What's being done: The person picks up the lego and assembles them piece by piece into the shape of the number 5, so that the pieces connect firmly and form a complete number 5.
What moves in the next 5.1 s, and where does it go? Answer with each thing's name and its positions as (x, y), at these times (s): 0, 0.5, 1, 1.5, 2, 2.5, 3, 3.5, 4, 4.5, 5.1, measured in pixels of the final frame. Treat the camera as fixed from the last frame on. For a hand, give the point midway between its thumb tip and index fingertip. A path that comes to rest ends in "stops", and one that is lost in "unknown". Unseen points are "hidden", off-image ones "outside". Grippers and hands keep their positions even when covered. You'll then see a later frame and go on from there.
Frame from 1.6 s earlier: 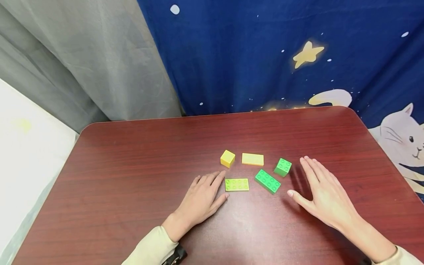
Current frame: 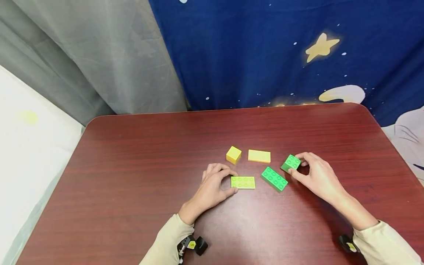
small green square brick: (291, 164) (289, 161) (264, 173) (255, 179) (252, 178) (251, 178) stops
right hand: (289, 166) (286, 163) (262, 176) (252, 181) (249, 179) (248, 180) (247, 180) (246, 180) (243, 183) stops

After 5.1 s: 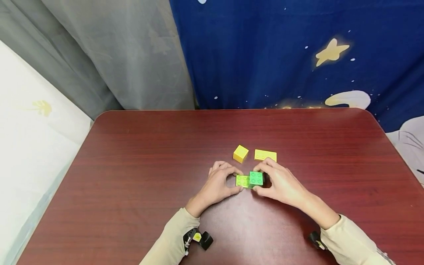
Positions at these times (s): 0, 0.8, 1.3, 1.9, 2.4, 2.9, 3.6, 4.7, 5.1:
long green brick: (277, 178) (277, 178) (277, 178) (277, 178) (277, 178) (276, 176) (274, 170) (263, 167) (252, 170)
right hand: (250, 182) (276, 168) (276, 168) (272, 166) (272, 160) (272, 176) (272, 171) (264, 160) (256, 163)

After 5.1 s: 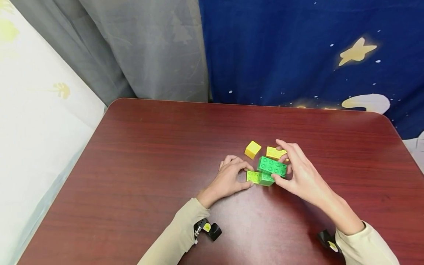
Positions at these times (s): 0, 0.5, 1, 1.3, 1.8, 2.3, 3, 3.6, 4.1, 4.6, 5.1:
long green brick: (272, 167) (268, 168) (267, 170) stops
left hand: (249, 179) (249, 179) (249, 179) (250, 180) (248, 180) (249, 179) (249, 178) (248, 178) (248, 177) (253, 173) (256, 172)

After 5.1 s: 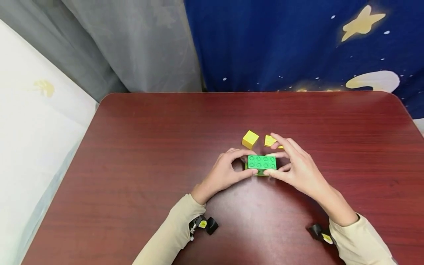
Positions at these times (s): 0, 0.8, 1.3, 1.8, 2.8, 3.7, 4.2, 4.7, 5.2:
long green brick: (262, 163) (263, 164) (263, 164) (264, 165) (265, 166) (265, 167) (267, 171) stops
left hand: (253, 165) (254, 166) (254, 166) (255, 167) (257, 169) (257, 170) (257, 173) stops
right hand: (264, 155) (266, 167) (267, 167) (267, 169) (268, 171) (267, 172) (277, 158) (262, 145) (249, 148)

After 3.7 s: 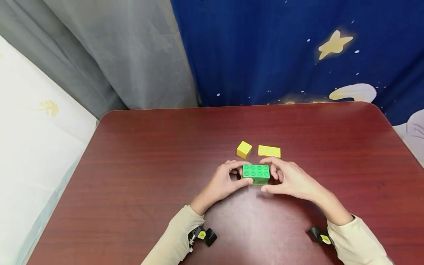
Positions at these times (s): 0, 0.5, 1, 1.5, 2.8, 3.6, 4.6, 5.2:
small yellow square brick: (244, 150) (244, 150) (244, 150) (243, 152) (254, 148) (253, 161) (252, 169) (252, 169)
right hand: (259, 177) (267, 164) (253, 152) (242, 155) (251, 151) (250, 163) (250, 172) (251, 173)

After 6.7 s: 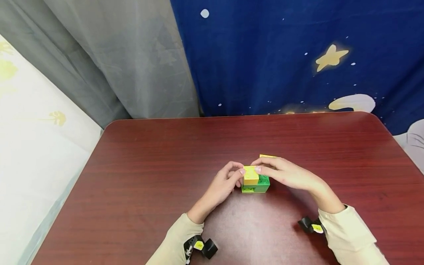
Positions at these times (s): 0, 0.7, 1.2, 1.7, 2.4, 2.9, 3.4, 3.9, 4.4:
left hand: (241, 170) (243, 171) (244, 168) (248, 174) (250, 175) stops
right hand: (250, 170) (252, 173) (251, 173) (251, 173) (251, 174) (253, 170) (271, 155) (274, 156) (273, 162)

